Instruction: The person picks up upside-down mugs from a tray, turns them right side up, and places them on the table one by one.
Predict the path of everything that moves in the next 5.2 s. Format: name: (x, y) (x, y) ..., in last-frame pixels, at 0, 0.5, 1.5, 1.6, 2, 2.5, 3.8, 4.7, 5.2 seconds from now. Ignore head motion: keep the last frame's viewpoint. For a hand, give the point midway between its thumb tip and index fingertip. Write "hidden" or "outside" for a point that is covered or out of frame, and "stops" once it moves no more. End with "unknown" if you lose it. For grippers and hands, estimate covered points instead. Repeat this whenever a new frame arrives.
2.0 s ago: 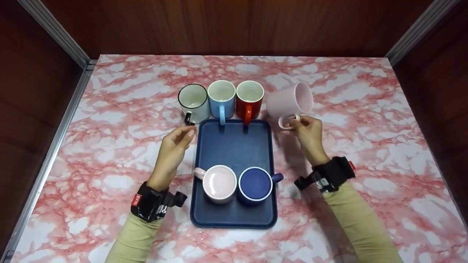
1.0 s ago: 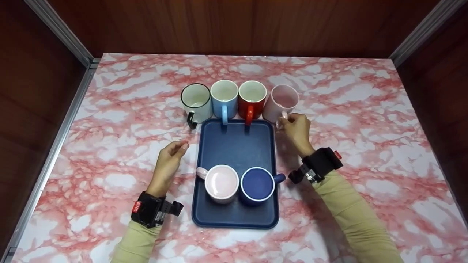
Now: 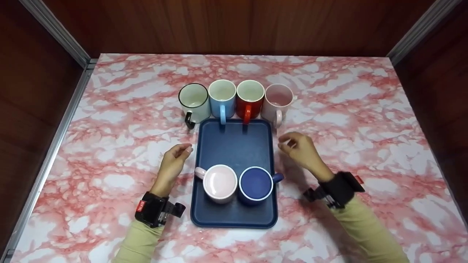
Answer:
navy blue mug: (255, 186) (255, 186) (256, 186) (255, 186) (259, 183) (267, 167) (282, 136) (283, 136) (289, 138)
left hand: (195, 145) (201, 144) (217, 144) (218, 144) (220, 144) (223, 142) (271, 155) (276, 154) (288, 154)
right hand: (284, 140) (283, 174) (280, 181) (280, 182) (284, 183) (289, 178) (292, 157) (286, 164) (309, 156)

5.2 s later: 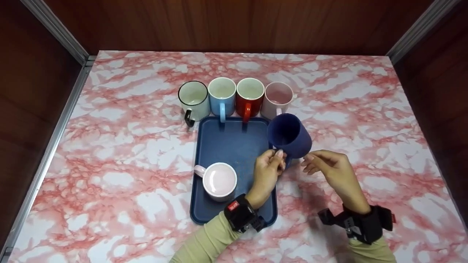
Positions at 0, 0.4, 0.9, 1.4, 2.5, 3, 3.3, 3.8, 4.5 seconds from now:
navy blue mug: (290, 136) (300, 129) (309, 118) (304, 116) (305, 103) stops
left hand: (288, 152) (299, 144) (310, 131) (307, 129) (304, 115) (304, 118) (313, 124) (311, 148) (245, 161)
right hand: (309, 154) (311, 153) (315, 153) (318, 153) (318, 153) (321, 153) (320, 153) (310, 156) (289, 168)

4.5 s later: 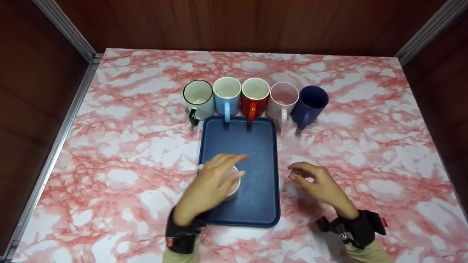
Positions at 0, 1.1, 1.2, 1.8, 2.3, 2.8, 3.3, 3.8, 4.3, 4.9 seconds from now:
light pink mug: (227, 183) (227, 183) (224, 181) (232, 185) (238, 185) (241, 183) (243, 181) (252, 175) (256, 163) (265, 158)
left hand: (249, 161) (214, 169) (213, 169) (217, 184) (225, 191) (228, 190) (232, 187) (239, 183) (243, 176) (252, 176)
right hand: (293, 170) (292, 174) (291, 175) (290, 177) (289, 179) (286, 179) (284, 182) (279, 190) (267, 193) (264, 184)

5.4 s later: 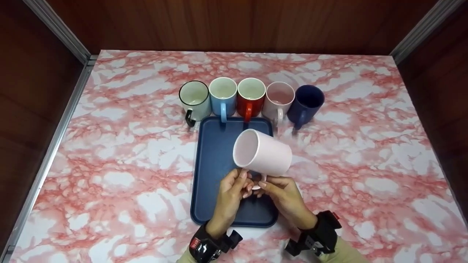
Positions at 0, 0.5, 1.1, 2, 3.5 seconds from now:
light pink mug: (263, 153) (268, 150) (272, 146) (332, 136) (334, 112)
left hand: (253, 173) (258, 173) (262, 167) (214, 149) (193, 156)
right hand: (262, 181) (272, 175) (281, 169) (341, 158) (341, 126)

